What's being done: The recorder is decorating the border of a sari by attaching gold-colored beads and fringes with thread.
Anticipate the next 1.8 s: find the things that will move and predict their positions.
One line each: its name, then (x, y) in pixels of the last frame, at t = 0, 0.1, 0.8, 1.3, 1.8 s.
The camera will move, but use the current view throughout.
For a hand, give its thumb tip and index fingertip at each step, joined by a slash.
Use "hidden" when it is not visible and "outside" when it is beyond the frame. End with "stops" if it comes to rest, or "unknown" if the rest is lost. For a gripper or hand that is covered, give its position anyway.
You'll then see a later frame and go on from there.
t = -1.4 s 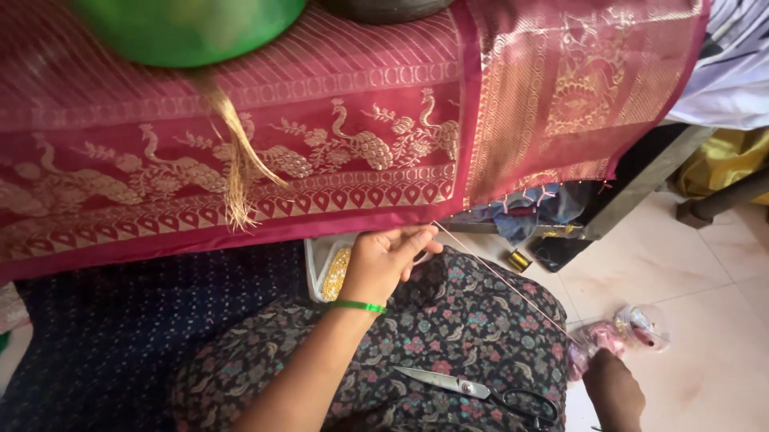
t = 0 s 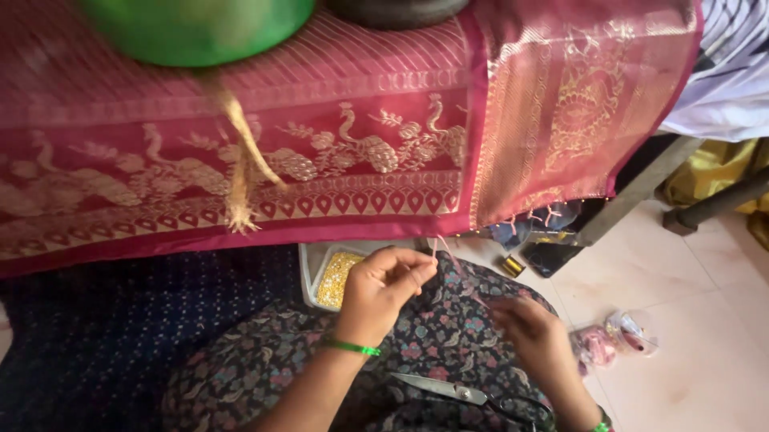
pink thread with needle: (458, 268) (439, 255) (431, 259) stops
left hand: (431, 271)/(431, 264) (430, 278)/(429, 272) (420, 286)/(423, 281) (419, 287)/(423, 282) (425, 291)/(429, 289)
right hand: (497, 318)/(491, 307) (481, 303)/(470, 293) (461, 280)/(433, 264) (459, 286)/(431, 271) (433, 329)/(411, 321)

